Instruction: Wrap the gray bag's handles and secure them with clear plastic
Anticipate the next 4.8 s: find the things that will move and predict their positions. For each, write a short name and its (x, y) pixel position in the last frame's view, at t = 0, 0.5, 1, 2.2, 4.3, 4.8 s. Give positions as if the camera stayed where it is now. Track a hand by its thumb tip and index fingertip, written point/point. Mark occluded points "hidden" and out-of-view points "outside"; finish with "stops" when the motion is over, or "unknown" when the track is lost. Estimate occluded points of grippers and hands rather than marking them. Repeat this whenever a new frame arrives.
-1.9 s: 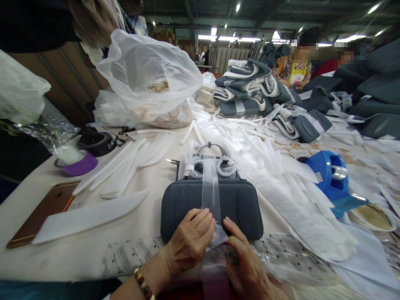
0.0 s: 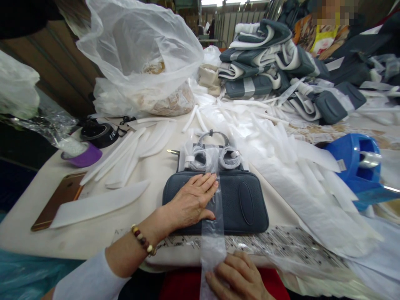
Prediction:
clear plastic strip: (213, 229) (212, 233) (213, 227) (214, 205) hidden hidden
piece of clear tape: hidden hidden hidden hidden outside (398, 216)
left hand: (213, 218)/(217, 186) (215, 231)/(217, 184) (215, 232)/(217, 184) (195, 215)/(219, 179) unknown

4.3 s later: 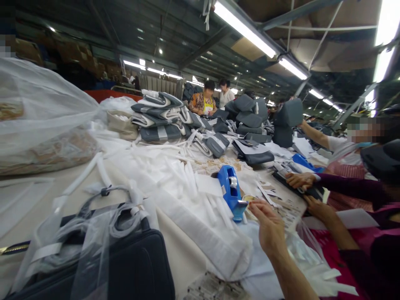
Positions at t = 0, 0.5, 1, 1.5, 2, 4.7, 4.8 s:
piece of clear tape: (244, 203) (247, 221) (188, 251) outside (97, 288) hidden hidden
right hand: (249, 204)/(248, 209) (247, 220)/(251, 229) outside (99, 284)/(101, 289) (101, 266)/(104, 246) unknown

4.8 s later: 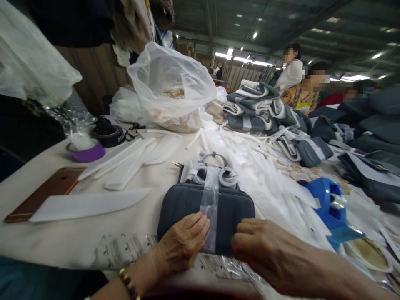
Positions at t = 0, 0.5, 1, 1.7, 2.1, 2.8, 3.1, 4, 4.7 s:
gray handbag: (208, 212) (208, 212) (208, 212) (209, 211) (207, 205) (207, 194) (208, 200) (209, 190) (216, 188)
clear plastic strip: (210, 208) (211, 219) (209, 210) (210, 209) (209, 204) (210, 192) (210, 200) (215, 180) (226, 177)
piece of clear tape: hidden (205, 210) (210, 196) hidden hidden hidden hidden hidden hidden
left hand: (204, 239)/(211, 225) (203, 242)/(210, 225) (203, 240)/(210, 227) (194, 207)/(196, 208) (196, 169)/(192, 166) (193, 169)/(189, 167) (193, 169)/(189, 167) (199, 163)/(194, 153) (210, 167)/(214, 170)
right hand: (239, 251)/(247, 266) (209, 202)/(208, 207) (211, 186)/(213, 183) (204, 255)/(199, 250) (228, 193)/(220, 190) (223, 179)/(222, 183) (225, 178)/(223, 182) (210, 189)/(212, 181) (218, 186)/(211, 182)

